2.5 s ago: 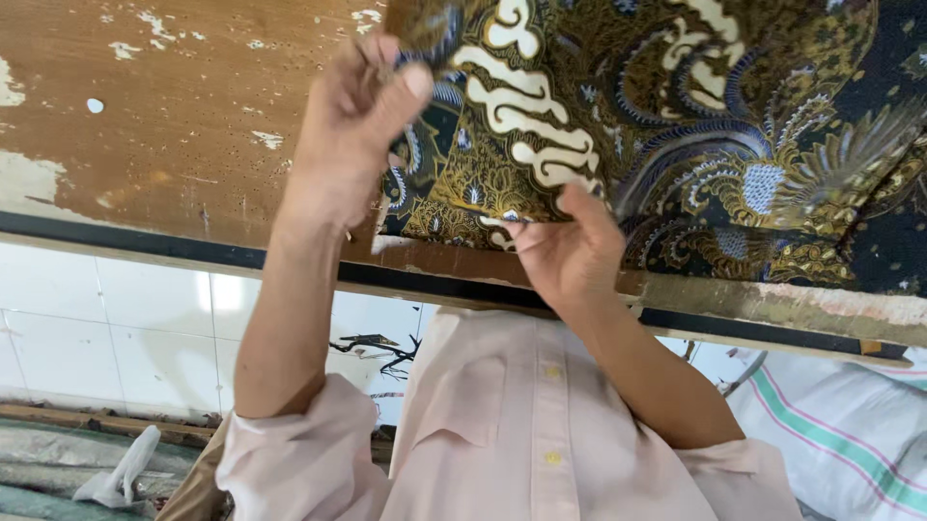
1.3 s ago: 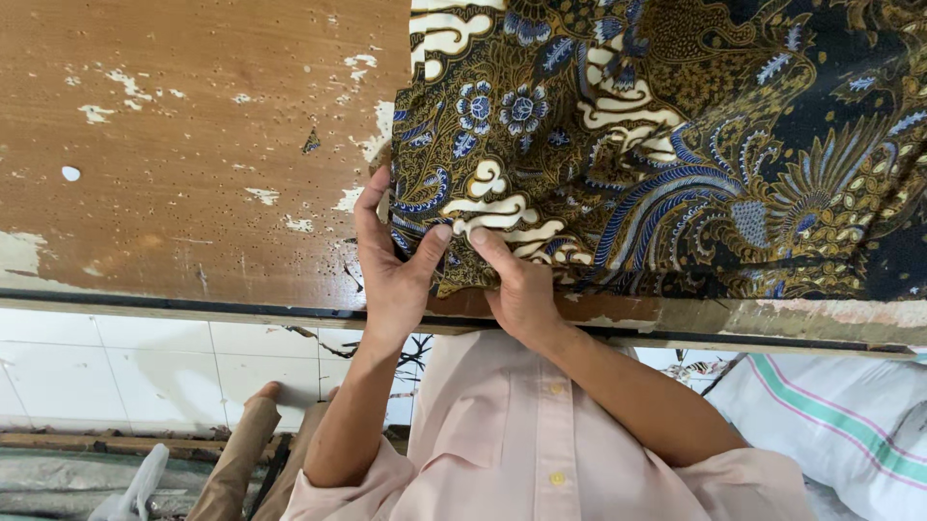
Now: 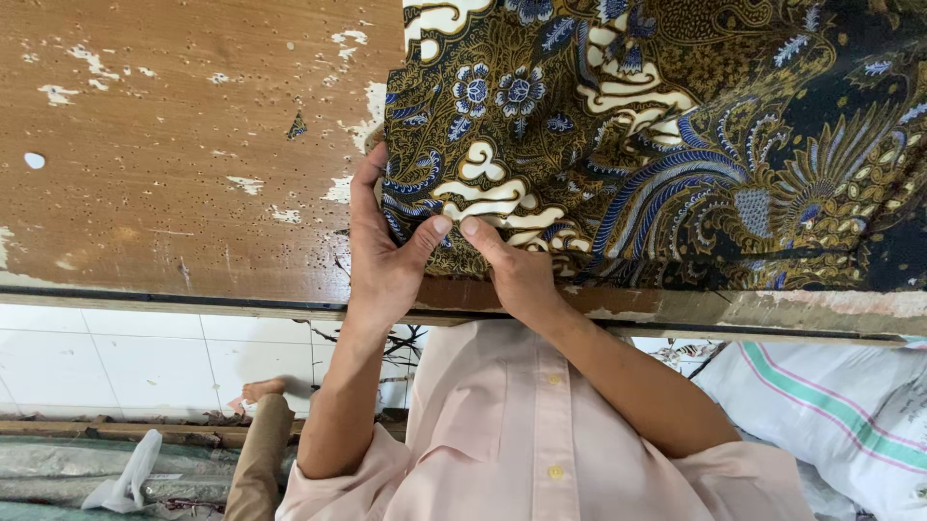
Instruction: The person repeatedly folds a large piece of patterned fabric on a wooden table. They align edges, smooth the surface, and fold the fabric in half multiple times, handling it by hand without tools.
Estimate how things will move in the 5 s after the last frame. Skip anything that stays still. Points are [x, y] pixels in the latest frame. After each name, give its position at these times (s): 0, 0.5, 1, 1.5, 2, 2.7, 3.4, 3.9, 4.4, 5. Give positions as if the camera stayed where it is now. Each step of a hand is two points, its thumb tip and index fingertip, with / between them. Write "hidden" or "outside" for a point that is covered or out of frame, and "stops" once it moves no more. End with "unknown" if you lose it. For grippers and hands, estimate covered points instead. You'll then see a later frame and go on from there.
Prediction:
navy and gold batik fabric panel: [681, 123] [730, 134] [739, 170] [819, 180] [751, 160] [748, 165] [762, 151] [785, 97] outside outside
left hand: [447, 215]/[386, 147] [453, 199]/[407, 148] [449, 188]/[427, 157] [707, 297]/[693, 260] [694, 269]/[686, 254] [715, 277]/[707, 259] [701, 266]/[696, 255] [734, 304]/[725, 285] [897, 314]/[875, 299] outside
right hand: [481, 245]/[462, 219] [487, 218]/[479, 246] [826, 181]/[802, 158] [846, 250]/[816, 236] [738, 272]/[727, 262] [722, 278]/[707, 272] [698, 265]/[687, 287] outside outside outside

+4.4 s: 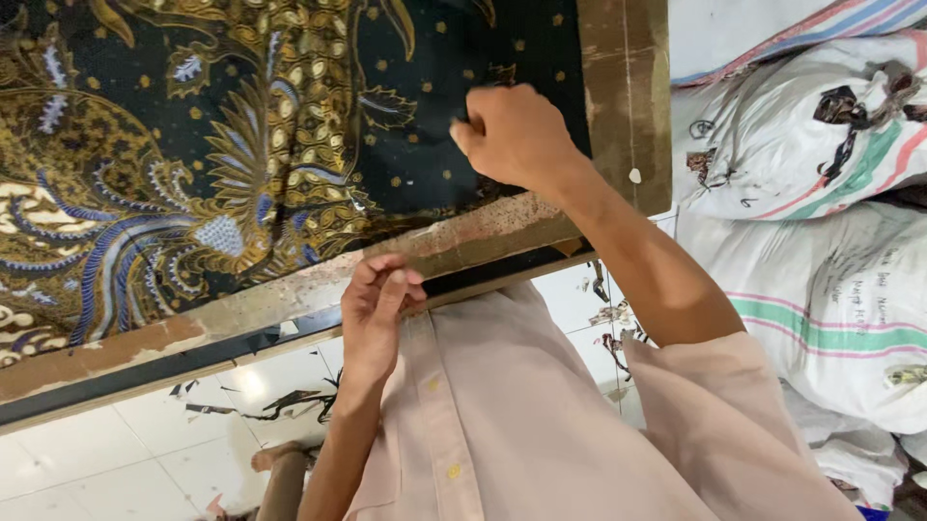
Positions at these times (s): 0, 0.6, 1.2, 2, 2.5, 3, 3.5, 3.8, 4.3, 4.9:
navy and gold batik fabric panel: [217, 145] [212, 150] [217, 164] [229, 167] [257, 155] [235, 152] [230, 151] [230, 159] [225, 161] [246, 156]
left hand: [400, 273]/[403, 260] [419, 215]/[409, 196] [423, 225]/[429, 213] [443, 236]/[441, 221] [415, 212]/[430, 204] [458, 224]/[464, 218] [461, 229]/[465, 220] [464, 230]/[466, 220] [452, 231]/[456, 224] [427, 226]/[430, 214]
right hand: [456, 131]/[482, 135] [544, 144]/[535, 143] [502, 196]/[491, 190] [484, 204]/[484, 196] [460, 190]/[466, 195] [494, 198]/[490, 192] [487, 207]/[489, 198] [484, 206]/[486, 202] [483, 207]/[486, 209] [467, 197]/[479, 212]

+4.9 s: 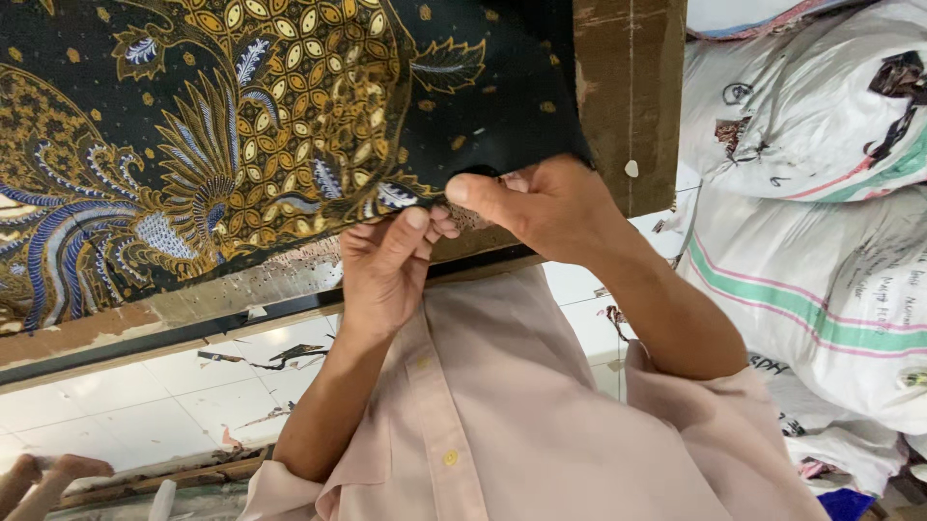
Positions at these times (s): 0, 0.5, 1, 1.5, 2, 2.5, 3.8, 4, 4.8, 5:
navy and gold batik fabric panel: [203, 137] [218, 132] [188, 130] [180, 124] [183, 138] [194, 134] [198, 140] [190, 134] [182, 130] [178, 109]
left hand: [416, 218]/[421, 204] [398, 211]/[409, 201] [431, 221]/[434, 207] [428, 219]/[435, 203] [412, 213]/[419, 201] [451, 211]/[452, 199] [452, 202]/[456, 199] [434, 226]/[445, 216] [449, 226]/[461, 171] [445, 190]/[459, 149]
right hand: [462, 188]/[475, 205] [449, 181]/[465, 200] [482, 189]/[491, 202] [477, 182]/[494, 193] [468, 184]/[483, 196] [483, 199]/[491, 197] [477, 189]/[481, 189] [475, 184]/[485, 194] [485, 167]/[498, 181] [553, 136]/[555, 131]

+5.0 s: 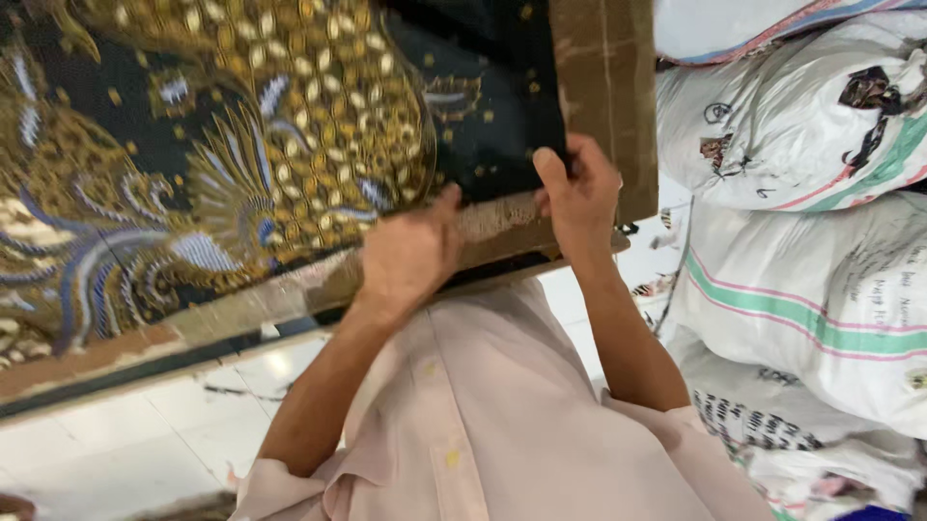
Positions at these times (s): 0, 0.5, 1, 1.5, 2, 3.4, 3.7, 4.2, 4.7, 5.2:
navy and gold batik fabric panel: [210, 152] [263, 21] outside [155, 114] [193, 138] [197, 133] [147, 133] [138, 177] [127, 166] [57, 224]
left hand: [441, 213]/[451, 176] [500, 89]/[534, 77] [547, 68]/[602, 29] [176, 169]/[165, 143] outside outside outside outside outside outside
right hand: [535, 162]/[537, 157] [539, 178]/[546, 164] [607, 143]/[624, 133] outside outside outside [47, 38]/outside outside outside outside

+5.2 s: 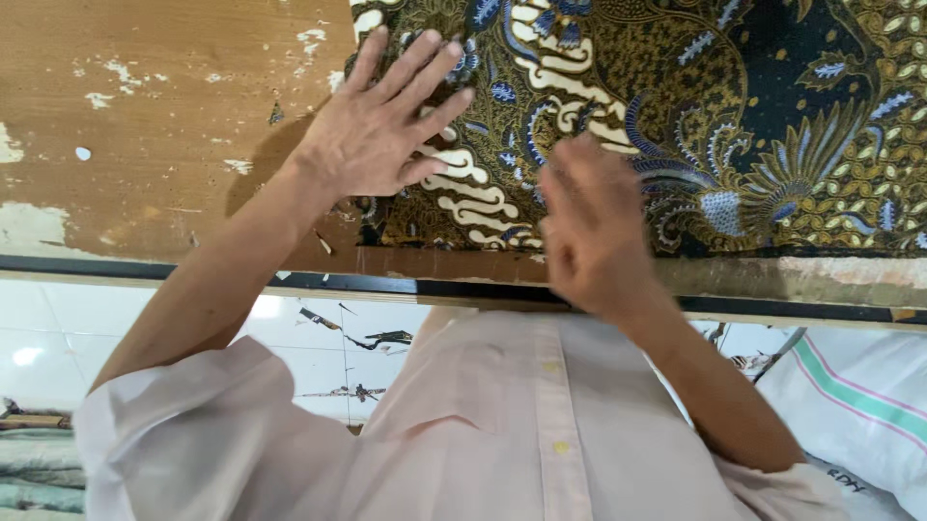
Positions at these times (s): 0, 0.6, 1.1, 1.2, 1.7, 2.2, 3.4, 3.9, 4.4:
navy and gold batik fabric panel: [695, 109] [652, 133] [699, 135] [700, 126] [780, 108] [795, 85] [816, 55] [796, 98] [807, 127]
left hand: [446, 167]/[470, 95] [372, 250]/[378, 233] [429, 240]/[438, 215] [493, 239]/[508, 209] [738, 226]/[716, 138] [767, 136]/[744, 49] outside outside [868, 252]/[882, 238]
right hand: [555, 213]/[548, 167] [436, 267]/[421, 225] [536, 341]/[520, 308] [645, 324]/[644, 297] [740, 228]/[771, 182] [885, 160]/outside outside outside [901, 238]/[918, 238]

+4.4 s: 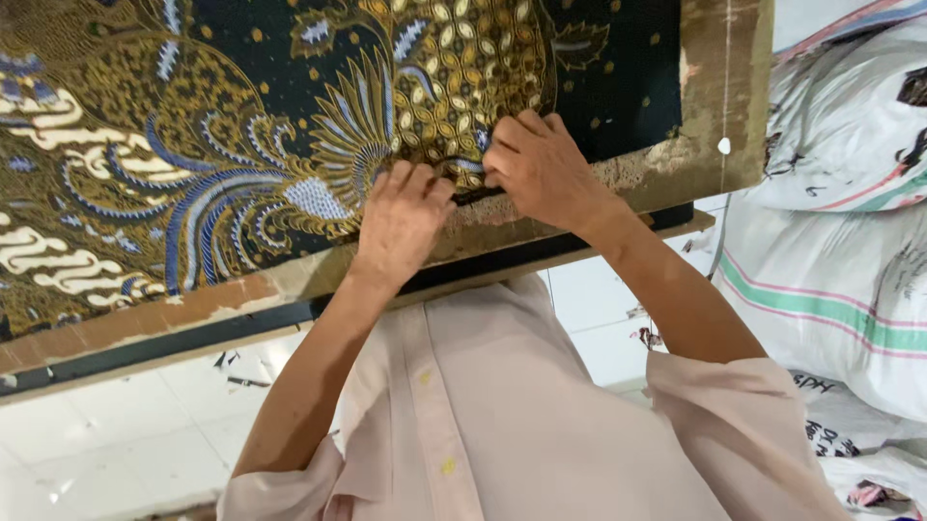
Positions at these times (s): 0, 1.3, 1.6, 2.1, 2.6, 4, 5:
navy and gold batik fabric panel: [282, 116] [321, 129] [312, 140] [315, 148] [271, 125] outside outside
left hand: [448, 206]/[446, 189] [421, 224]/[427, 200] [388, 235]/[390, 209] [387, 233]/[392, 207] [387, 243]/[388, 214] unknown
right hand: [484, 178]/[496, 173] [504, 189]/[493, 182] [505, 185]/[492, 178] [510, 183]/[497, 176] [389, 142]/[377, 82] unknown

